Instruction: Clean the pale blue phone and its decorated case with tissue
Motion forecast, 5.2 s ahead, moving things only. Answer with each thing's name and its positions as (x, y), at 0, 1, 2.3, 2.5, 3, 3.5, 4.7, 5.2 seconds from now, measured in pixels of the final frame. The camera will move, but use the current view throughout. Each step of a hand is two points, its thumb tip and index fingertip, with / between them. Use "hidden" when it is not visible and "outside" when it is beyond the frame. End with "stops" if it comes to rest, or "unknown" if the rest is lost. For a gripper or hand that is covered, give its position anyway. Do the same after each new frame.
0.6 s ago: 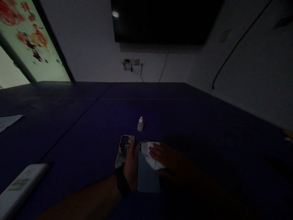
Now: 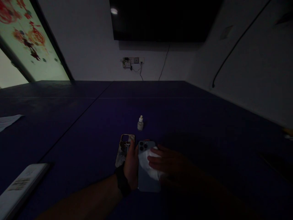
pale blue phone: (148, 166) (148, 166) (148, 165) (148, 165) (148, 163) (149, 165) (151, 178) (151, 174)
white tissue: (150, 163) (147, 164) (147, 169) (146, 163) (145, 183) (145, 175) (150, 151) (146, 151)
left hand: (136, 139)/(152, 139) (135, 139)/(152, 139) (135, 140)/(152, 142) (136, 140)/(154, 144) (135, 139)/(154, 142) (136, 139)/(155, 142) (139, 142)/(161, 148) unknown
right hand: (158, 184)/(147, 167) (154, 192)/(143, 164) (153, 194)/(142, 170) (153, 196)/(141, 168) (153, 204)/(141, 180) (150, 196)/(140, 167) (152, 166)/(147, 146) (149, 184)/(144, 154)

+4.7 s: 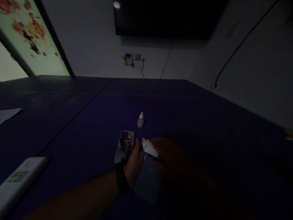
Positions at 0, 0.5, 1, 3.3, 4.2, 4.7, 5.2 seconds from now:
pale blue phone: (150, 175) (150, 171) (151, 168) (145, 160) (148, 161) (151, 178) (151, 181)
white tissue: (149, 148) (146, 148) (143, 163) (143, 175) (137, 186) (147, 163) (150, 151)
right hand: (151, 163)/(147, 143) (147, 180)/(143, 150) (150, 196)/(141, 171) (156, 190)/(142, 180) (150, 191)/(136, 180) (152, 179)/(143, 159) (152, 170)/(145, 154)

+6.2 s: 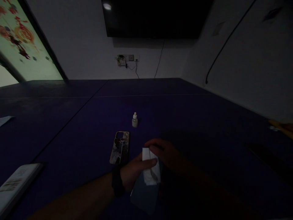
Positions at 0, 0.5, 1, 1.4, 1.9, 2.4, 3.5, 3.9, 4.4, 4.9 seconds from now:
pale blue phone: (147, 183) (149, 177) (149, 177) (148, 177) (148, 171) (136, 152) (145, 140) (147, 139) (151, 139) (149, 140)
white tissue: (151, 166) (155, 156) (156, 158) (160, 118) (143, 125) (146, 125) stops
decorated phone case: (120, 147) (120, 147) (120, 147) (120, 147) (120, 147) (120, 147) (121, 141) (129, 140) (128, 149) (128, 151)
left hand: (156, 161)/(158, 155) (159, 168)/(156, 155) (161, 177)/(157, 156) (160, 173)/(158, 152) (148, 151)/(150, 145) (126, 133)/(138, 138) (130, 143)/(121, 138) (129, 131)/(131, 126) (128, 138)/(132, 137) (128, 143)/(131, 135)
right hand: (149, 148)/(144, 148) (153, 142)/(151, 142) (156, 146)/(153, 144) (159, 118)/(157, 116) (141, 121)/(142, 121) (141, 157)/(138, 143) (145, 149)/(142, 137) (145, 148)/(144, 135) (148, 146)/(150, 132) (151, 136)/(150, 132)

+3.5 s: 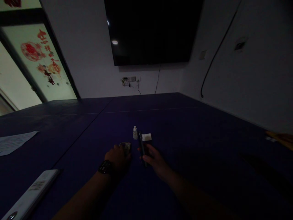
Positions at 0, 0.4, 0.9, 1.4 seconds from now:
decorated phone case: (124, 151) (129, 149) (128, 157) (127, 157)
left hand: (131, 153)/(123, 149) (129, 141)/(131, 138) (128, 147)/(132, 147) (128, 150)/(130, 144)
right hand: (142, 157)/(140, 147) (142, 155)/(142, 145) (144, 154)/(148, 142) (147, 146)/(148, 143)

